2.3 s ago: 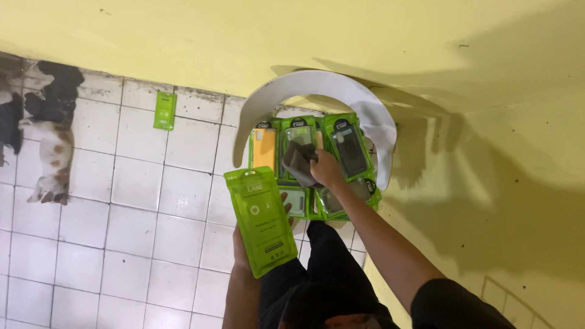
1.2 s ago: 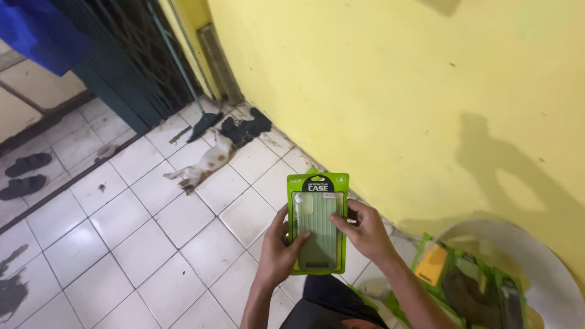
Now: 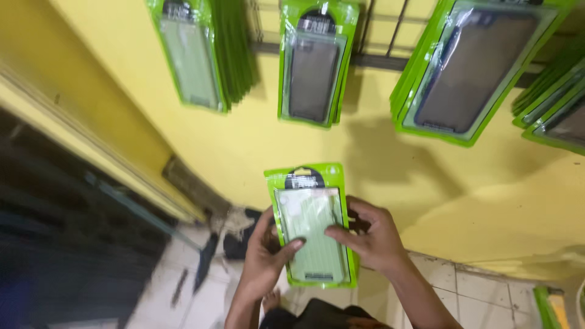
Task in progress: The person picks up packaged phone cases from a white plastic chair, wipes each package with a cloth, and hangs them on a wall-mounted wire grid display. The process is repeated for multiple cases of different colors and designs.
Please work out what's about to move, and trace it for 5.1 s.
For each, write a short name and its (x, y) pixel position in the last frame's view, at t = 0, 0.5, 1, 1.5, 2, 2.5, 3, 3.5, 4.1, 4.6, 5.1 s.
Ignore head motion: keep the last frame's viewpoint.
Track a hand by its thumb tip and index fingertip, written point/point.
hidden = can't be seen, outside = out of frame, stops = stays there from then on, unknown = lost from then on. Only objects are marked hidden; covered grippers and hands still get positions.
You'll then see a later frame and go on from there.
packaged mint green phone case: (313, 227) (307, 170) (353, 147) (363, 144) (370, 160) (368, 128) (391, 113) outside outside outside outside
left hand: (300, 241)/(284, 202) (290, 189)/(291, 145) (333, 161)/(331, 118) (345, 146)/(350, 117) (348, 153)/(362, 121) (346, 144)/(346, 111) (360, 132)/(356, 79) (379, 21)/outside outside outside outside
right hand: (327, 231)/(326, 211) (340, 189)/(341, 173) (393, 167)/(395, 152) (384, 167)/(385, 148) (378, 187)/(381, 172) (397, 159)/(403, 136) (416, 135)/(413, 120) outside outside outside outside

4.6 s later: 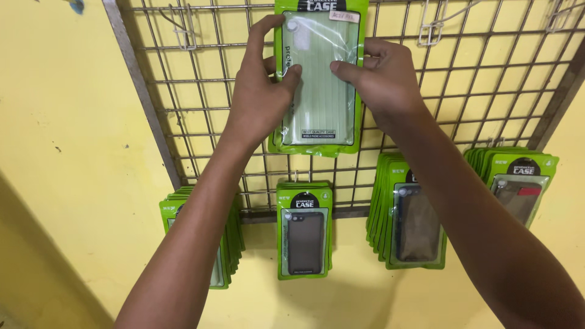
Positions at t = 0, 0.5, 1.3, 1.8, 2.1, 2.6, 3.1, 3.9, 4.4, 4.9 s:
packaged mint green phone case: (319, 69) (325, 77) (304, 102) (304, 102) hidden hidden hidden hidden hidden hidden
left hand: (298, 72)/(280, 17) (304, 84)/(284, 36) (288, 180)/(264, 153) outside outside outside outside outside outside outside
right hand: (335, 68)/(335, 56) (341, 75)/(341, 61) (374, 169)/(378, 158) outside outside outside outside outside outside outside

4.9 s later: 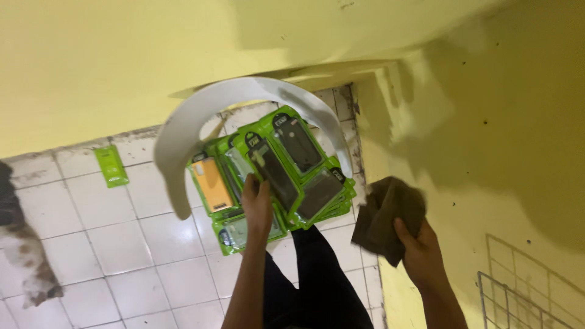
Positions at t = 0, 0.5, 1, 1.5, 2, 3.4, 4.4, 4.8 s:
gray-brown wiping cloth: (388, 219) (265, 233) outside outside outside outside (343, 295) outside
packaged black phone case with blue label: (270, 171) (275, 234) (167, 299) outside outside (154, 320) (212, 313) (211, 314)
left hand: (266, 183)/(263, 185) (222, 298)/(253, 271) outside outside outside outside outside outside
right hand: (398, 220)/(398, 206) outside outside outside outside outside outside outside

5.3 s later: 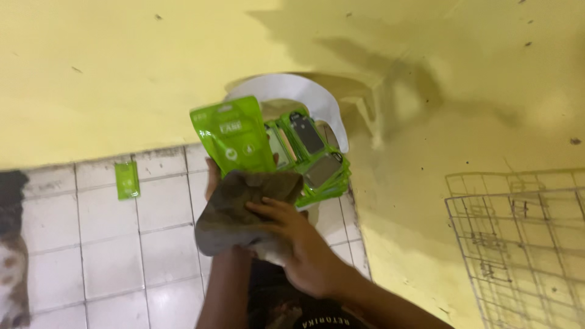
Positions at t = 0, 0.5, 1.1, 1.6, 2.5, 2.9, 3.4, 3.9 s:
gray-brown wiping cloth: (245, 212) (298, 164) (296, 173) (305, 168) stops
packaged black phone case with blue label: (239, 160) (236, 181) (237, 200) (135, 265) outside outside outside outside
left hand: (206, 163)/(243, 139) (214, 174)/(239, 151) (223, 203)/(198, 193) (111, 278)/(64, 270) outside outside outside outside
right hand: (267, 234)/(251, 215) (306, 149)/(300, 153) (293, 175)/(307, 160) (149, 230)/(148, 231) outside outside outside outside

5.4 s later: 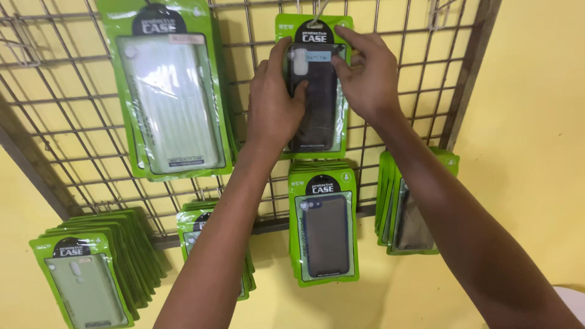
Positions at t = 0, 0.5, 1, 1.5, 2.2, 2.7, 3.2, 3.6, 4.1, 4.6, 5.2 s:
packaged black phone case with blue label: (314, 87) (283, 99) hidden hidden hidden hidden hidden hidden hidden hidden hidden
packaged black phone case with pink label: (541, 309) (541, 309) (541, 309) (541, 309) (541, 309) (541, 309) (541, 309) (541, 309) (547, 312) outside outside
left hand: (302, 88)/(285, 38) (260, 149)/(235, 107) outside outside outside outside outside (550, 325)/(537, 326) (550, 322)/(531, 321) outside outside
right hand: (334, 61)/(337, 24) (361, 130)/(384, 92) outside outside outside outside outside outside outside outside outside

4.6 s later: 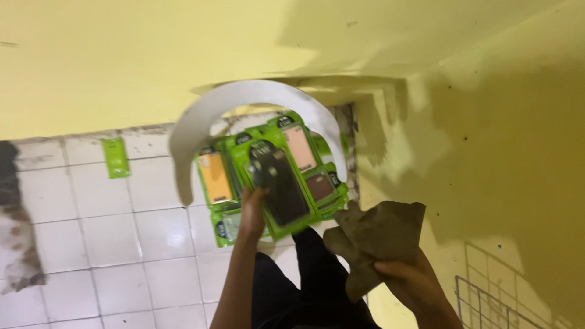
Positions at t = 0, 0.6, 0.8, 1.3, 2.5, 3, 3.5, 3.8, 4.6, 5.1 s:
gray-brown wiping cloth: (375, 242) (255, 307) (276, 325) outside outside outside outside outside outside (233, 323)
packaged black phone case with pink label: (277, 186) (231, 318) outside outside outside outside outside outside outside (159, 301)
left hand: (264, 183)/(251, 180) outside/(205, 311) outside outside outside outside outside outside outside outside/(145, 294)
right hand: (378, 263)/(372, 232) outside/(252, 291) outside/(272, 305) outside outside outside outside outside outside outside

